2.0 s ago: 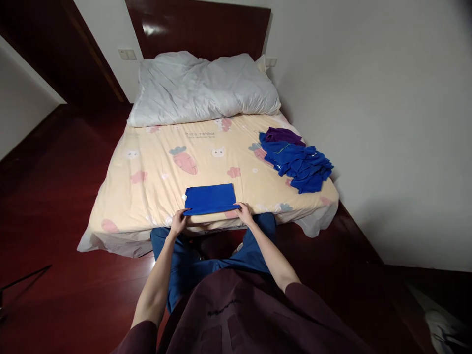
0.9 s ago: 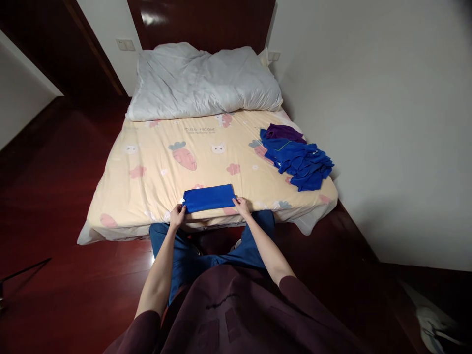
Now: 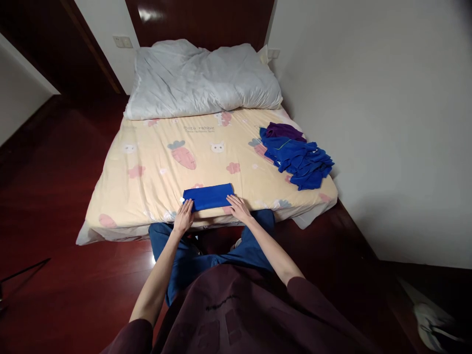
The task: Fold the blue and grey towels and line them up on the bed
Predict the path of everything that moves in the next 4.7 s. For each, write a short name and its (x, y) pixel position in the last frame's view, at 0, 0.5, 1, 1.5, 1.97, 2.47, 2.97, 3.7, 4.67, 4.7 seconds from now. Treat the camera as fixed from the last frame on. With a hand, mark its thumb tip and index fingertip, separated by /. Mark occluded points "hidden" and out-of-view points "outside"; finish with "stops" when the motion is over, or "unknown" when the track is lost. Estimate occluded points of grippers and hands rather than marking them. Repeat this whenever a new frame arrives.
blue towel: (209, 197) (209, 197) (210, 202) (209, 201) (209, 200) (210, 199) (213, 199) (212, 196) (119, 174) (119, 175)
left hand: (192, 213)/(194, 200) (186, 211)/(193, 200) (185, 213)/(188, 204) (184, 202)/(184, 197) (184, 202)/(182, 196) (202, 207)/(198, 194) (196, 198)/(196, 191) (200, 206)/(202, 197) (118, 188)/(113, 185) (118, 188)/(114, 186)
right hand: (232, 207)/(225, 197) (235, 205)/(227, 196) (235, 204)/(232, 200) (233, 195)/(233, 197) (233, 195)/(233, 194) (212, 205)/(210, 195) (237, 204)/(238, 201) unknown

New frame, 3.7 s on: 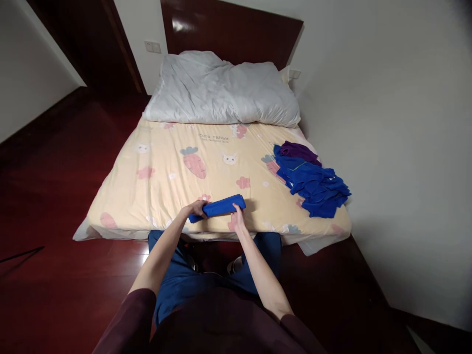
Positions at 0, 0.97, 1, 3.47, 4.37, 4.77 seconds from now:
blue towel: (218, 207) (121, 172) (121, 173) (131, 169) stops
blue towel: hidden hidden hidden (348, 137) (301, 196) (311, 196)
left hand: (206, 219)/(209, 209) (127, 188)/(123, 185) (127, 188)/(123, 185) (207, 251)/(208, 250) (283, 226)/(273, 210) (273, 218)/(272, 215)

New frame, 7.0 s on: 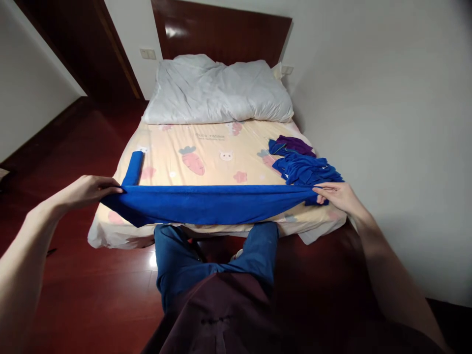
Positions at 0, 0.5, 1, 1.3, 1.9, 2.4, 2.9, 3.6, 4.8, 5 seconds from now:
blue towel: (215, 205) (209, 160) (211, 180) (213, 185) (211, 191) stops
right hand: (311, 190)/(312, 188) (287, 155)/(289, 154) (271, 196)/(267, 196) (272, 203)/(267, 202) (260, 202)/(258, 197) (206, 198)/(205, 190) (244, 195)/(249, 188) (230, 187)/(232, 179) (250, 175)/(253, 169) (255, 175)/(258, 169)

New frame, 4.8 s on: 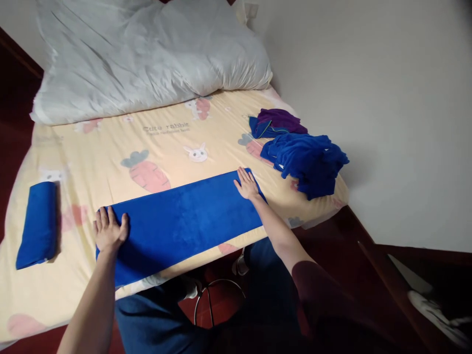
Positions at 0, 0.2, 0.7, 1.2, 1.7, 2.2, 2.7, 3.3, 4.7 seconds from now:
left hand: (125, 215)/(109, 207) (121, 214)/(104, 207) (179, 203)/(172, 189) (133, 211)/(122, 201) (165, 217)/(153, 204) (146, 254)/(134, 241) (121, 268)/(102, 260) (206, 290)/(208, 282) (205, 252)/(205, 248)
right hand: (235, 180)/(238, 169) (241, 178)/(244, 167) (191, 197)/(190, 185) (236, 181)/(240, 171) (211, 198)/(212, 186) (230, 217)/(232, 202) (261, 212)/(264, 199) (279, 266)/(272, 252) (187, 189)/(186, 185)

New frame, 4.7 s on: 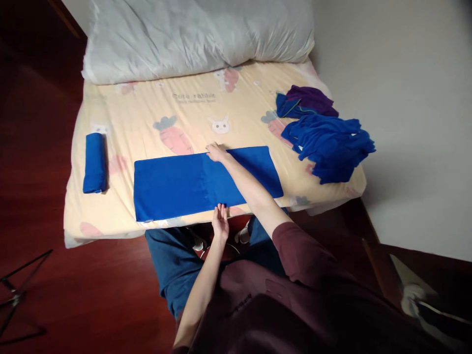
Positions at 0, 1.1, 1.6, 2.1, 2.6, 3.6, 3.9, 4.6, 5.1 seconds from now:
blue towel: (208, 182) (212, 179) (213, 171) (212, 157) (212, 157) (248, 232) (224, 178) (214, 178) (215, 179)
left hand: (216, 209)/(217, 206) (215, 210)/(216, 208) (201, 208)/(200, 214) (84, 103)/(97, 116) (14, 35)/(31, 67) (168, 191)/(157, 187) (156, 121)/(149, 129) (184, 207)/(183, 207) (183, 209)/(181, 209)
right hand: (208, 155)/(207, 151) (208, 144)/(206, 143) (221, 125)/(219, 123) (306, 84)/(300, 80) (373, 74)/(360, 65) (354, 195)/(346, 177) (297, 138)/(300, 129) (246, 203)/(251, 199) (251, 203)/(257, 200)

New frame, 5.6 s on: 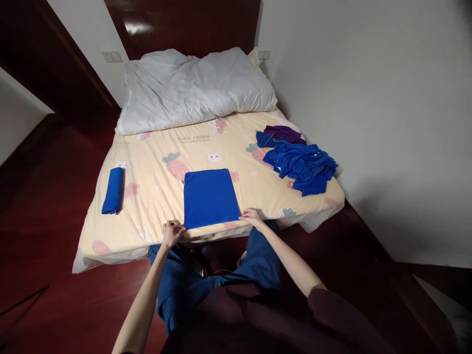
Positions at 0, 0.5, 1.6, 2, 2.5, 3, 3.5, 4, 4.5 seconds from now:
left hand: (185, 227)/(183, 228) (189, 201)/(183, 206) (187, 173)/(186, 174) (189, 173)/(187, 171) (189, 218)/(187, 215) (195, 204)/(195, 197) (199, 178)/(195, 171) (203, 178)/(200, 171) (198, 192)/(195, 183)
right hand: (238, 219)/(244, 215) (230, 194)/(236, 192) (229, 170)/(228, 171) (224, 171)/(223, 167) (214, 181)/(213, 173) (213, 180)/(213, 173) (217, 177)/(221, 170) (221, 175)/(223, 168) (219, 191)/(220, 183)

